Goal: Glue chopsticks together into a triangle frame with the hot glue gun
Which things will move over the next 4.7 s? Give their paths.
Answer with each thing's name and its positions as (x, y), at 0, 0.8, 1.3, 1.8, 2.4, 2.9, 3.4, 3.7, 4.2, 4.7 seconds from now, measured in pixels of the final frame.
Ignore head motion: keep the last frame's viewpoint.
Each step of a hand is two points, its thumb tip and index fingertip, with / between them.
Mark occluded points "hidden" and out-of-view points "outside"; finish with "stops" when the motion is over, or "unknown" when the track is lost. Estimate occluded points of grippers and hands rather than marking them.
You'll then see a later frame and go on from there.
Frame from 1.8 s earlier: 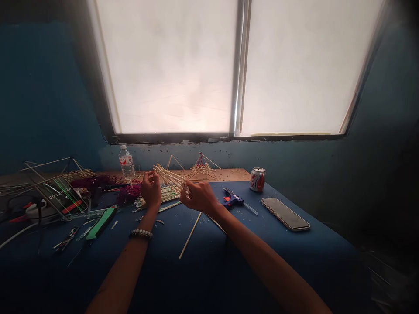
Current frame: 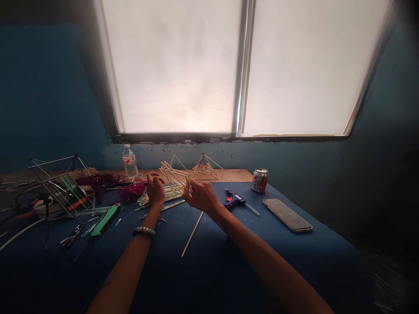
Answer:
star-shaped chopstick frame: (175, 176) (176, 176) (175, 175) (178, 172) (176, 175) (171, 181) (174, 176) (174, 177) (175, 181) (185, 173)
left hand: (156, 178)/(159, 176) (159, 172)/(160, 175) (156, 172)/(156, 175) (154, 172)/(160, 180) (160, 171)/(161, 174) (161, 178)/(161, 179) (160, 169)/(160, 171) (160, 170)/(159, 171) (160, 171)/(159, 170) (164, 172)/(164, 168)
right hand: (187, 189)/(189, 190) (188, 188)/(190, 190) (187, 188)/(189, 189) (189, 186)/(192, 189) (187, 189)/(189, 190) (185, 194)/(187, 194) (186, 190)/(188, 191) (187, 190)/(189, 192) (190, 183)/(194, 188) (198, 176)/(199, 182)

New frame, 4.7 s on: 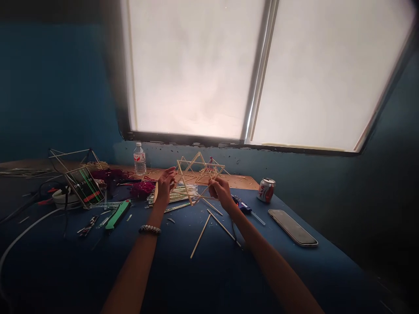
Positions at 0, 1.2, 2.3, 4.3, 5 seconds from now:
star-shaped chopstick frame: (197, 177) (200, 173) (196, 179) (201, 183) (200, 186)

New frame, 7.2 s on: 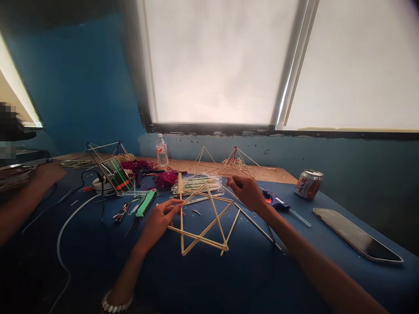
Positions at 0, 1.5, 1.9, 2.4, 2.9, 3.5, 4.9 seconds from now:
star-shaped chopstick frame: (204, 222) (191, 228) (189, 229) (184, 223) (186, 228) (188, 225) (180, 209)
single wooden chopstick: (257, 226) (257, 226) (257, 226) (257, 226) (257, 226) (276, 231) (261, 228)
left hand: (183, 203)/(185, 202) (195, 203)/(198, 201) (196, 206)/(196, 204) (188, 201)/(190, 199) (192, 205)/(192, 204) (191, 201)/(197, 200) (201, 219)/(203, 222)
right hand: (228, 178)/(230, 189) (267, 227)/(271, 234) (276, 231)/(294, 246) (278, 228)/(290, 242) (245, 212)/(240, 216) (257, 212)/(245, 213) (250, 215)/(249, 223)

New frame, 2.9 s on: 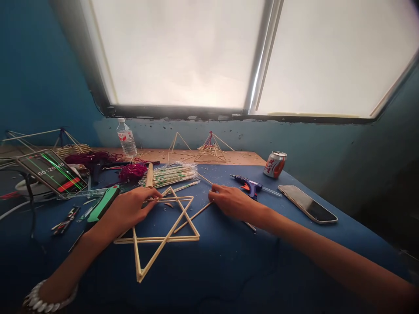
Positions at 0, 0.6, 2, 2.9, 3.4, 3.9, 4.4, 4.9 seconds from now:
star-shaped chopstick frame: (157, 225) (160, 221) (148, 206) (141, 211) stops
single wooden chopstick: (193, 217) (193, 217) (193, 217) (218, 209) (205, 211) (206, 198) (202, 216) (201, 220)
single wooden chopstick: (244, 221) (247, 214) (234, 214) (250, 214) (248, 217) (228, 208) (236, 216) (236, 216)
left hand: (160, 201)/(161, 199) (160, 195)/(167, 193) (171, 215)/(174, 216) (215, 210)/(216, 211) (206, 215)/(216, 210) (209, 212)/(214, 208) stops
right hand: (219, 199)/(214, 204) (230, 197)/(219, 200) (223, 201)/(223, 209) (240, 205)/(233, 199) (240, 209)/(232, 202) (229, 209)/(219, 203) (256, 186)/(266, 202) (250, 186)/(255, 192)

